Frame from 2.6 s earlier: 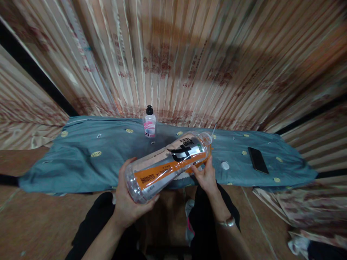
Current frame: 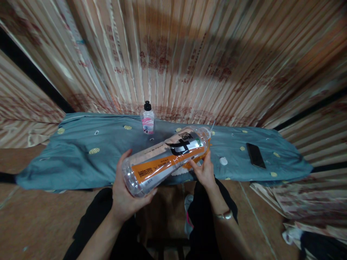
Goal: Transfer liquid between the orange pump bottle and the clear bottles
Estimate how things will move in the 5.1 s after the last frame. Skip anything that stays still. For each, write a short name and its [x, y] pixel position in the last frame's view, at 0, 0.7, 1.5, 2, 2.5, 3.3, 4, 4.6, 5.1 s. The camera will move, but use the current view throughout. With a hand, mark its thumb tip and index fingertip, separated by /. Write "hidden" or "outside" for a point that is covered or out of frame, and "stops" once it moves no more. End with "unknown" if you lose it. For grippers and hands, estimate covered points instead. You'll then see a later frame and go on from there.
left hand: [155, 183]/[130, 150] [155, 184]/[129, 150] [155, 185]/[125, 148] [155, 183]/[124, 147] [157, 184]/[124, 146] [154, 184]/[135, 157] stops

